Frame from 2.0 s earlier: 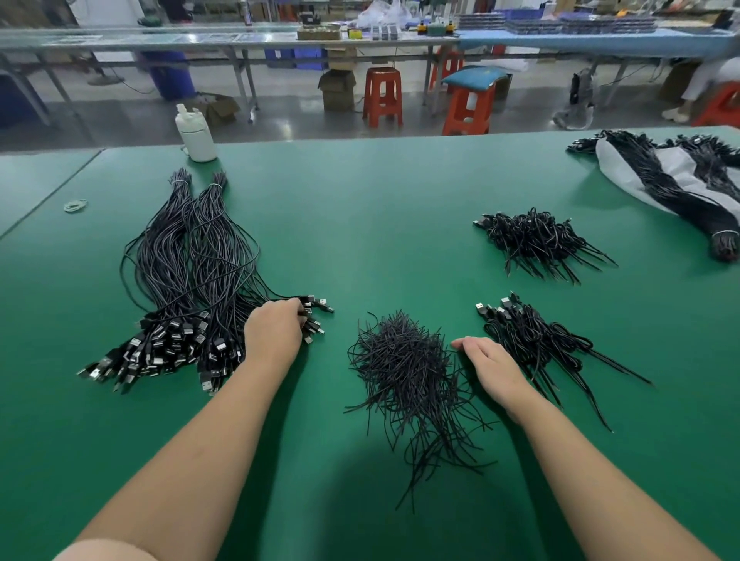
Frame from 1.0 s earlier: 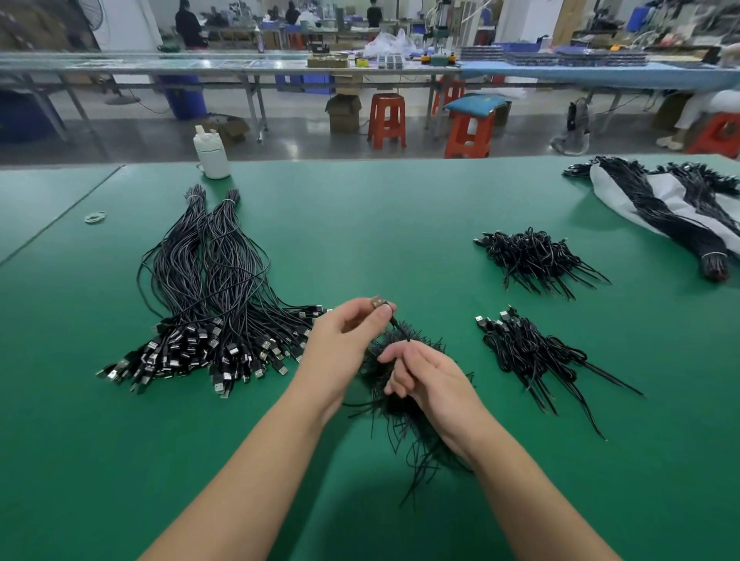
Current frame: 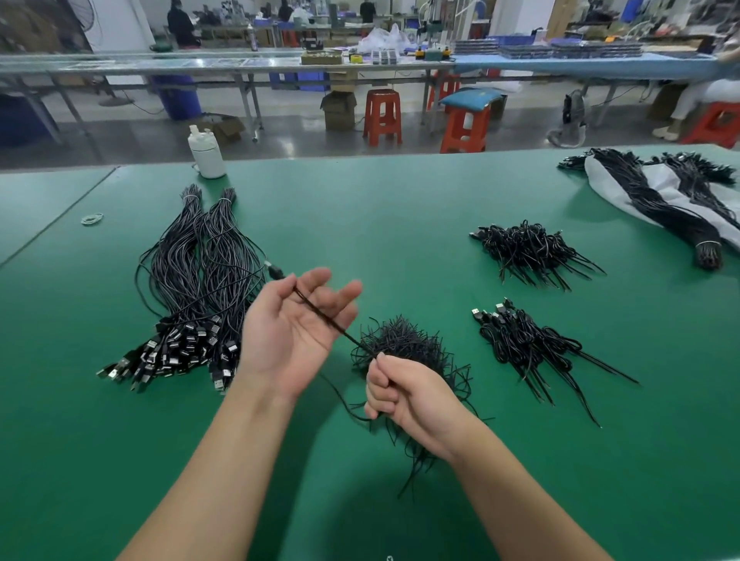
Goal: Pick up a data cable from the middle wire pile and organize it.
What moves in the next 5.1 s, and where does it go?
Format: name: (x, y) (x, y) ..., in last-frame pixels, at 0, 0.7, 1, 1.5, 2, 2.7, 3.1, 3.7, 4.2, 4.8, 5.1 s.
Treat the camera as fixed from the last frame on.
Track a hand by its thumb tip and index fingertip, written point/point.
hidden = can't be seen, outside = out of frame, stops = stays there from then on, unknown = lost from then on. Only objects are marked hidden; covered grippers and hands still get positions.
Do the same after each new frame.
black USB data cable: (341, 331) (353, 347) (328, 339) (356, 365) (352, 371) (350, 360) (357, 372) (368, 380) (372, 381) (363, 356) (365, 349)
left hand: (306, 279)/(335, 281) (349, 332)/(370, 331) (309, 295)/(341, 295) (353, 361)/(353, 387) (332, 304)/(354, 319) (340, 330)/(371, 331) (353, 327)/(376, 338) (389, 352)/(406, 377) (362, 351)/(375, 381) (376, 358)/(362, 370) (375, 352)/(368, 365)
right hand: (373, 358)/(383, 385) (368, 351)/(376, 381) (365, 370)/(372, 396) (371, 359)/(376, 386) (376, 363)/(382, 392) (364, 378)/(359, 401) (357, 395)/(350, 382) (356, 401)/(366, 393) (371, 387)/(375, 382) (374, 382)/(377, 379) (376, 372)/(366, 383)

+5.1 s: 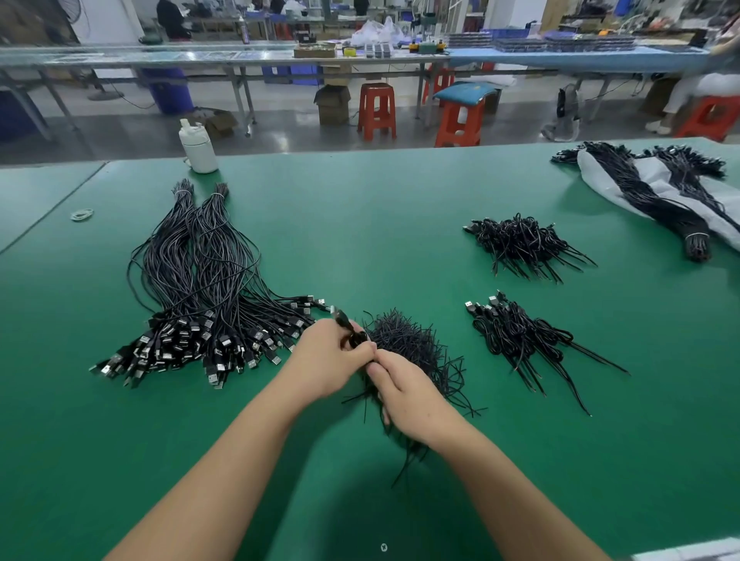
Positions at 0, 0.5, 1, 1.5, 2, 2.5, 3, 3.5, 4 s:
black USB data cable: (358, 341) (413, 333) (405, 344) (402, 344) (373, 356) (377, 388) (366, 382) (363, 388) (364, 401)
black twist tie: hidden hidden (355, 390) (343, 394) (360, 364) (365, 370) (369, 376) hidden hidden
left hand: (369, 344)/(362, 356) (355, 381)/(352, 378) (349, 377)/(349, 380) (323, 376)/(327, 381) (362, 363)/(367, 367) (364, 374)/(379, 373) (364, 367)/(369, 372) (373, 365)/(363, 381) (361, 396)/(362, 402)
right hand: (369, 363)/(360, 375) (413, 340)/(408, 363) (408, 353)/(406, 374) (403, 353)/(402, 376) (376, 362)/(367, 360) (380, 365)/(384, 384) (364, 382)/(383, 394) (367, 392)/(384, 401) (360, 402)/(376, 400)

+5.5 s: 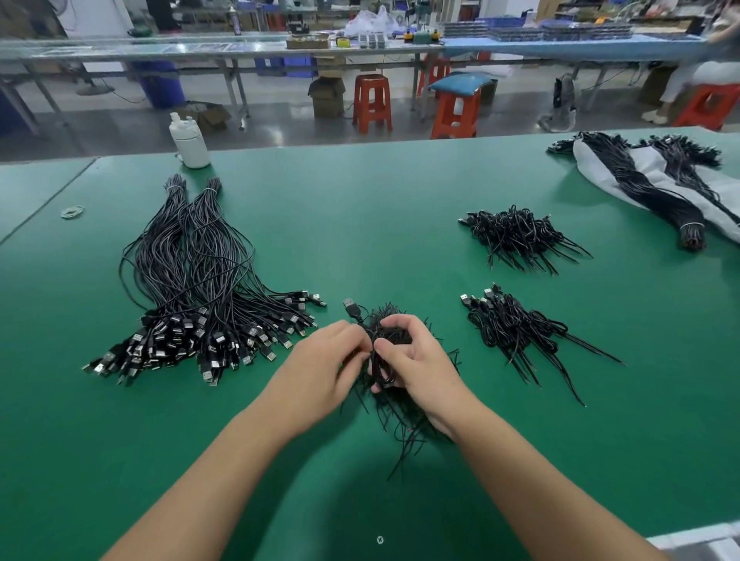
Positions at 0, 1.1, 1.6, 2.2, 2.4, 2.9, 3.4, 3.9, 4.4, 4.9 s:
black USB data cable: (377, 356) (382, 347) (387, 361) (485, 311) (499, 312) hidden hidden hidden hidden hidden
black USB data cable: hidden hidden hidden hidden hidden hidden hidden hidden (338, 336) (410, 350)
left hand: (363, 353)/(366, 354) (361, 341)/(365, 346) (359, 336)/(376, 342) (302, 371)/(306, 356) (300, 374)/(303, 362) (300, 375)/(302, 366) (302, 375)/(306, 358) (280, 325)/(284, 310) (342, 343)/(338, 345) (402, 366)/(397, 363)
right hand: (374, 341)/(376, 327) (377, 354)/(362, 336) (382, 343)/(378, 368) (489, 308)/(495, 319) (504, 314)/(516, 316) (437, 328)/(437, 328) (448, 337)/(442, 338) (449, 332)/(441, 337) (453, 328)/(442, 335) (420, 322)/(400, 335)

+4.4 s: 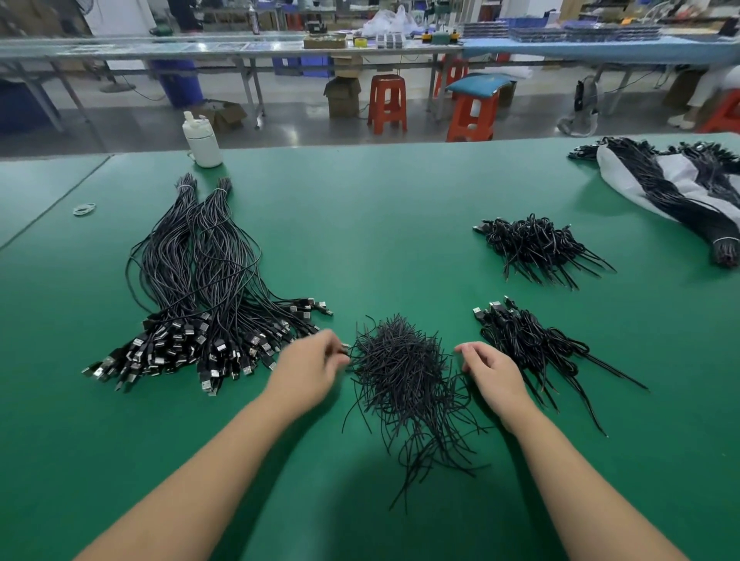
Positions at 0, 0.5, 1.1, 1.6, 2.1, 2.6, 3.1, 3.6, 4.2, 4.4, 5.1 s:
black USB data cable: (342, 349) (418, 373) (366, 353) (354, 398) (340, 361) (336, 387) (296, 347) (322, 357) (314, 363) (312, 363) (359, 376)
left hand: (346, 357)/(342, 360) (409, 393)/(403, 389) (379, 351)/(407, 345) (359, 405)/(360, 453) (321, 348)/(348, 338) (318, 366)/(325, 404) (277, 301)/(303, 302) (315, 381)/(323, 408) (303, 326)/(328, 333) (316, 332)/(344, 349) (346, 353)/(352, 396)
right hand: (465, 345)/(453, 352) (429, 340)/(408, 353) (375, 371)/(369, 400) (362, 385)/(362, 415) (356, 371)/(355, 403) (355, 362)/(354, 388) (334, 372)/(335, 400) (349, 339)/(348, 368) (332, 381)/(329, 413) (324, 398)/(317, 377) (361, 384)/(364, 374)

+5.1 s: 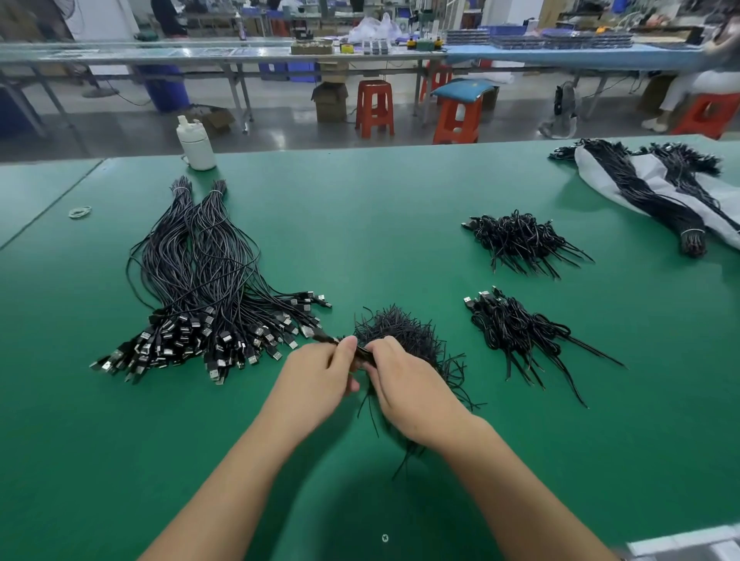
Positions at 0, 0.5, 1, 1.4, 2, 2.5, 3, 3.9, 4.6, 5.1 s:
black USB data cable: (362, 355) (367, 362) (362, 343) (389, 342) (397, 347) (400, 346) (379, 359) (371, 380) (365, 380) (368, 392)
black twist tie: hidden hidden hidden hidden hidden (335, 372) (364, 364) (375, 372) hidden hidden
left hand: (351, 334)/(357, 373) (363, 347)/(363, 356) (374, 346)/(372, 354) (377, 346)/(370, 359) (335, 395)/(337, 393) (316, 370)/(316, 373) (364, 365)/(368, 371) (363, 360)/(368, 366) (372, 356)/(364, 380) (363, 385)/(364, 390)
right hand: (365, 363)/(366, 354) (360, 372)/(359, 362) (370, 362)/(366, 371) (395, 343)/(398, 365) (398, 353)/(405, 375) (399, 351)/(405, 377) (379, 366)/(367, 367) (365, 388)/(370, 401) (362, 386)/(378, 394) (360, 392)/(378, 393)

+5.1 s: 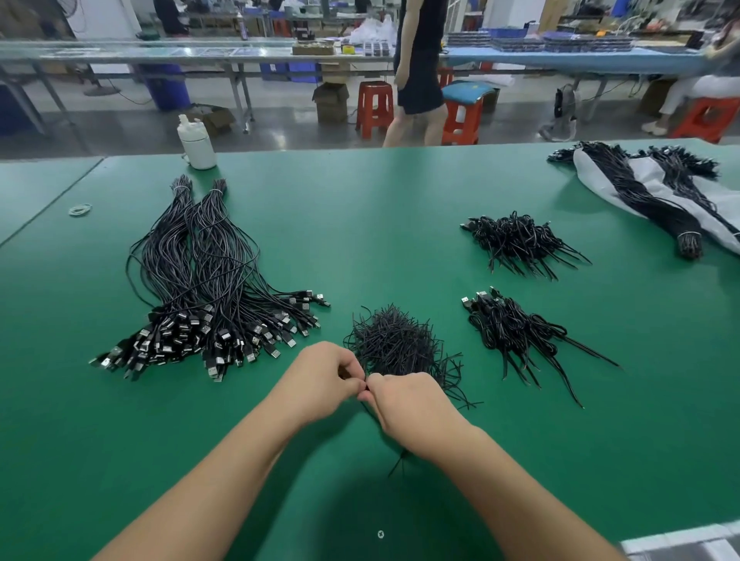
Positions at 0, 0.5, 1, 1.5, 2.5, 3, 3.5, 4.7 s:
black USB data cable: (365, 390) (356, 360) (370, 347) (375, 361) (377, 365) (370, 356) (381, 369) (428, 361)
left hand: (361, 383)/(361, 387) (347, 356)/(345, 358) (360, 351)/(358, 354) (363, 350)/(363, 354) (367, 364)/(367, 364) (359, 360)/(362, 362) (357, 364)/(363, 364) (350, 357)/(351, 341)
right hand: (358, 389)/(375, 391) (385, 364)/(366, 338) (371, 346)/(360, 351) (374, 342)/(374, 331) (377, 350)/(366, 348) (374, 358)/(376, 378) (384, 350)/(367, 346) (424, 348)/(415, 356)

